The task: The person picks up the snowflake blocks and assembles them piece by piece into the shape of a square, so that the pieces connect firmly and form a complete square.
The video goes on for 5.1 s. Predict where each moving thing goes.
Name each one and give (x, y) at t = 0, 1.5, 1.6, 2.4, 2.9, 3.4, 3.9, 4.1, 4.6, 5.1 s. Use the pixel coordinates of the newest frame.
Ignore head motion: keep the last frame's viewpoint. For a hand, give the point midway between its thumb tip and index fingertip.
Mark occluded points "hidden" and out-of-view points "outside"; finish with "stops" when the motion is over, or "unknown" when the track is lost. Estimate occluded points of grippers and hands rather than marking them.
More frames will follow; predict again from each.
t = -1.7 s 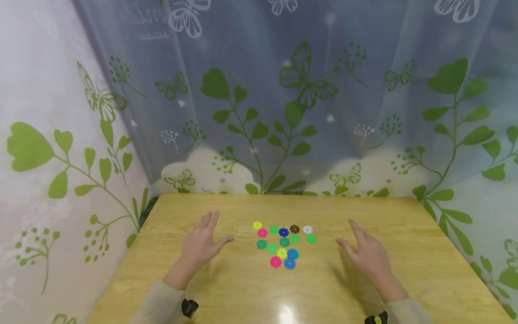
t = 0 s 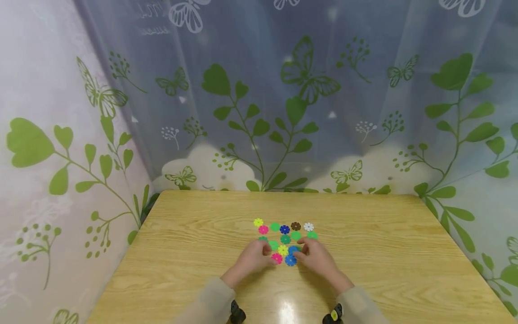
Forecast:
pink snowflake block: (277, 258) (276, 257) (276, 257) (269, 242) (269, 233) (275, 235) (279, 236) (277, 237) (274, 235) (267, 232)
blue snowflake block: (293, 250) (296, 252) (296, 252) (293, 243) (288, 238) (286, 236) (287, 236) (285, 236) (283, 234) (278, 233)
left hand: (274, 253) (277, 252) (277, 253) (274, 239) (275, 228) (280, 230) (282, 232) (281, 232) (280, 230) (274, 228)
right hand: (293, 243) (295, 248) (295, 248) (292, 240) (287, 233) stops

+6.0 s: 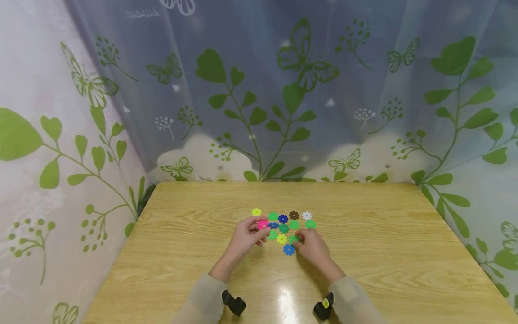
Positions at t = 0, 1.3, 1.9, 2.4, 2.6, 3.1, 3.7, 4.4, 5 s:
green snowflake block: (293, 239) (295, 232) (286, 226) (284, 227) (283, 228) (283, 229) stops
right hand: (292, 236) (293, 227) (287, 221) (285, 223) (284, 223) stops

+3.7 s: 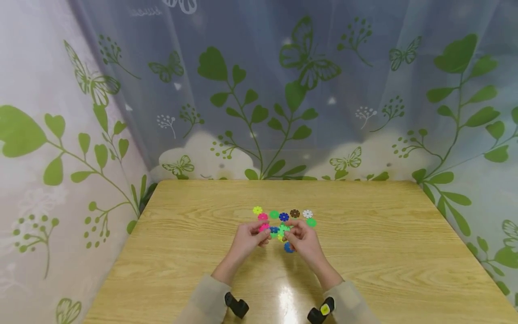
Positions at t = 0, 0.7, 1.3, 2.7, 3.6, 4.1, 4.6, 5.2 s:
left hand: (269, 222) (272, 222) (274, 222) (278, 229) (274, 225) stops
right hand: (283, 226) (283, 229) (284, 225) (282, 227) (288, 239) (286, 241) (287, 242) (287, 236)

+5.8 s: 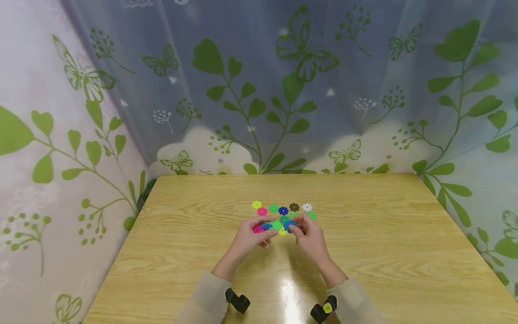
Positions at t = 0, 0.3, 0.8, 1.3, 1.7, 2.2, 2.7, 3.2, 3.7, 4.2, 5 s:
blue snowflake block: (266, 226) (267, 227) (269, 230) (269, 229) (268, 230) (265, 236) (262, 235) (258, 234) (258, 234) (258, 234) (255, 237)
blue snowflake block: (289, 226) (288, 226) (285, 228) (287, 228) (287, 229) (282, 232) (278, 231) (274, 228) (275, 227) (275, 227) (268, 221)

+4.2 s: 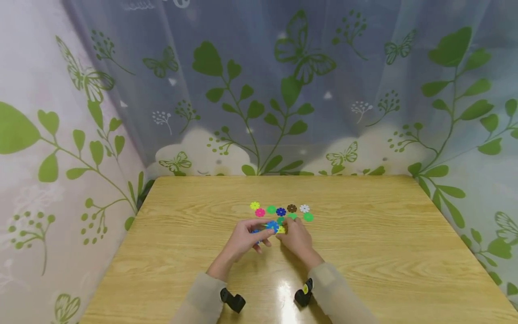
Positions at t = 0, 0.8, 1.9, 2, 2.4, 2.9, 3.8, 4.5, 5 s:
blue snowflake block: (256, 234) (253, 237) (256, 233) (257, 233) (259, 239) (259, 243) (262, 244) (261, 243) (260, 252)
green snowflake block: hidden hidden (264, 230) (265, 231) hidden hidden hidden (268, 237) (266, 243)
right hand: (279, 227) (278, 225) (286, 219) (286, 218) (285, 220) (284, 221) (285, 225) (283, 221) (279, 222)

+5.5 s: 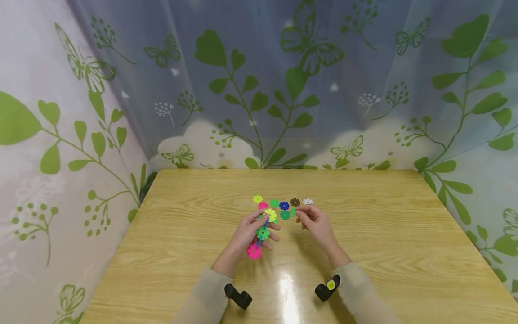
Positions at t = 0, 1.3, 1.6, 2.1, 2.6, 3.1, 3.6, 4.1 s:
green snowflake block: hidden (312, 211) (305, 210) (287, 214) (281, 215) stops
right hand: (295, 209) (312, 210) (304, 209) (287, 214) (282, 215) (279, 212) stops

